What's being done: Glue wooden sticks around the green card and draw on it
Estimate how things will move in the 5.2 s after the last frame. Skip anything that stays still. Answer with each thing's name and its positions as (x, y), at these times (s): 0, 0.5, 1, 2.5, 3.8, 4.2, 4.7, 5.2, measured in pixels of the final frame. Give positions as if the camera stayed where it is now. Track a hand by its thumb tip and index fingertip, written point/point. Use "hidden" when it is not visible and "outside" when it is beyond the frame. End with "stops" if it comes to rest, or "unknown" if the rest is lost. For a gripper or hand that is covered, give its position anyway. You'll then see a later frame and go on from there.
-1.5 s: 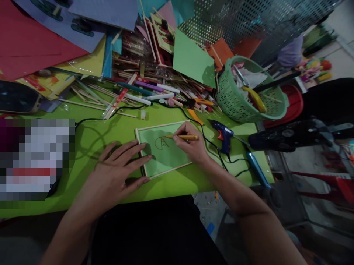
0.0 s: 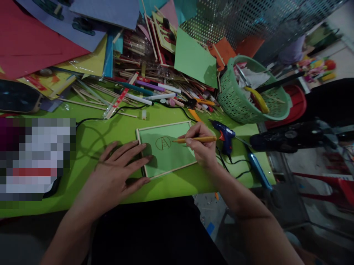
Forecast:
orange-yellow marker pen: (195, 140) (194, 127) (190, 126) (179, 134) (179, 131) (181, 132) (182, 132) (184, 131)
left hand: (146, 174)/(152, 160) (172, 199)/(179, 172) (189, 203)/(198, 177) (215, 192)/(212, 193) stops
right hand: (185, 139)/(187, 139) (188, 127)/(187, 124) (183, 124)/(186, 124) (169, 134)/(175, 134) (170, 130)/(176, 131) (173, 130)/(179, 131) (176, 131)/(181, 132) (176, 130)/(181, 131)

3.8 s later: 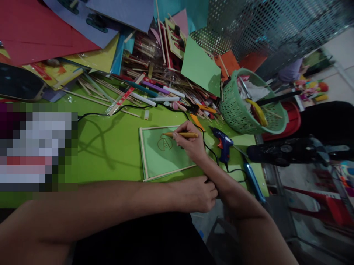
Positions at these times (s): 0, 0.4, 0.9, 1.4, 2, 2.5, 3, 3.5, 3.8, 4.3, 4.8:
left hand: (208, 200)/(206, 199) (208, 200)/(206, 198) (208, 199)/(206, 199) (208, 199)/(206, 198) (208, 200)/(205, 198) (208, 199)/(205, 199) (207, 205)/(204, 205) (205, 207)/(201, 207) stops
right hand: (171, 133)/(177, 134) (174, 133)/(180, 135) (177, 135)/(182, 136) (177, 133)/(182, 135) (175, 132)/(181, 134) (177, 134)/(183, 136) (172, 129)/(173, 127) (169, 131)/(175, 132) stops

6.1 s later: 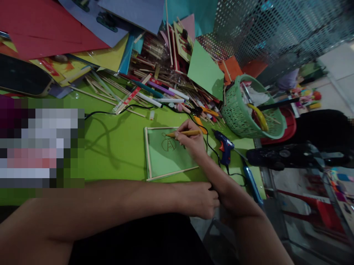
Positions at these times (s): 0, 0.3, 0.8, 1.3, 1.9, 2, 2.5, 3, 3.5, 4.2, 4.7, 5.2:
orange-yellow marker pen: (183, 134) (182, 133) (181, 134) (181, 134) (190, 133) stops
right hand: (174, 132)/(180, 133) (173, 132)/(179, 133) (172, 133)/(177, 133) (171, 132)/(178, 133) (181, 131)/(186, 133) stops

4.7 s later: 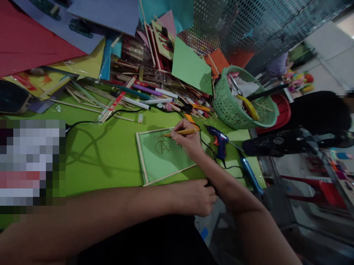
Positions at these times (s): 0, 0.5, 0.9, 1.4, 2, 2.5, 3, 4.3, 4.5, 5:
orange-yellow marker pen: (179, 133) (179, 134) (179, 134) (177, 135) (175, 135) (170, 135) (171, 135) (177, 132) (178, 132) (181, 131)
right hand: (170, 132)/(176, 133) (170, 132)/(176, 133) (169, 132)/(175, 133) (167, 134)/(172, 135) (164, 134)/(170, 134) (158, 136)/(164, 135) (161, 136)/(166, 134) (167, 131)/(173, 132) (170, 131)/(175, 132) (173, 128)/(178, 131)

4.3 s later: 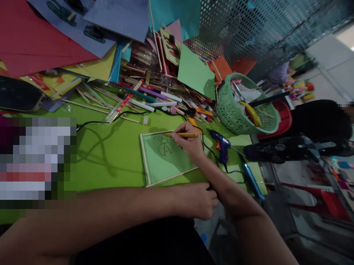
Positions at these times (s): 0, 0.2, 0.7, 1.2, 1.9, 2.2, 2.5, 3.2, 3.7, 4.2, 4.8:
orange-yellow marker pen: (181, 135) (183, 135) (185, 134) (184, 134) (214, 134) (218, 137) (219, 140) (205, 143) (203, 140) (203, 141) (194, 140)
left hand: (207, 207)/(202, 208) (207, 207)/(202, 208) (206, 208)/(202, 208) (207, 207)/(203, 208) (182, 129)/(175, 133) (148, 128)/(144, 127) (146, 131)/(145, 131) (148, 131)/(150, 131) (148, 133)/(152, 132) (147, 132)/(149, 130) (145, 171)/(147, 167)
right hand: (172, 134)/(177, 135) (174, 133)/(179, 135) (177, 131)/(182, 134) (175, 133)/(180, 135) (208, 130)/(207, 129) (218, 132)/(210, 131) (222, 136)/(211, 134) (206, 139)/(197, 138) (203, 136)/(196, 136) (204, 138)/(196, 137) (192, 136)/(187, 136)

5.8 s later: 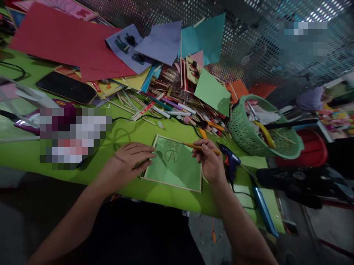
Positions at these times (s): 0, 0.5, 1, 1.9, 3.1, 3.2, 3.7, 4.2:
orange-yellow marker pen: (201, 149) (202, 150) (202, 149) (200, 149) (187, 154) stops
left hand: (150, 160)/(156, 158) (150, 152)/(157, 145) (152, 155)/(153, 153) (155, 185)/(165, 177) (160, 189)/(170, 179) stops
right hand: (202, 144)/(197, 145) (199, 145)/(194, 145) (201, 145)/(195, 145) (195, 148)/(195, 147) (178, 151)/(184, 153) stops

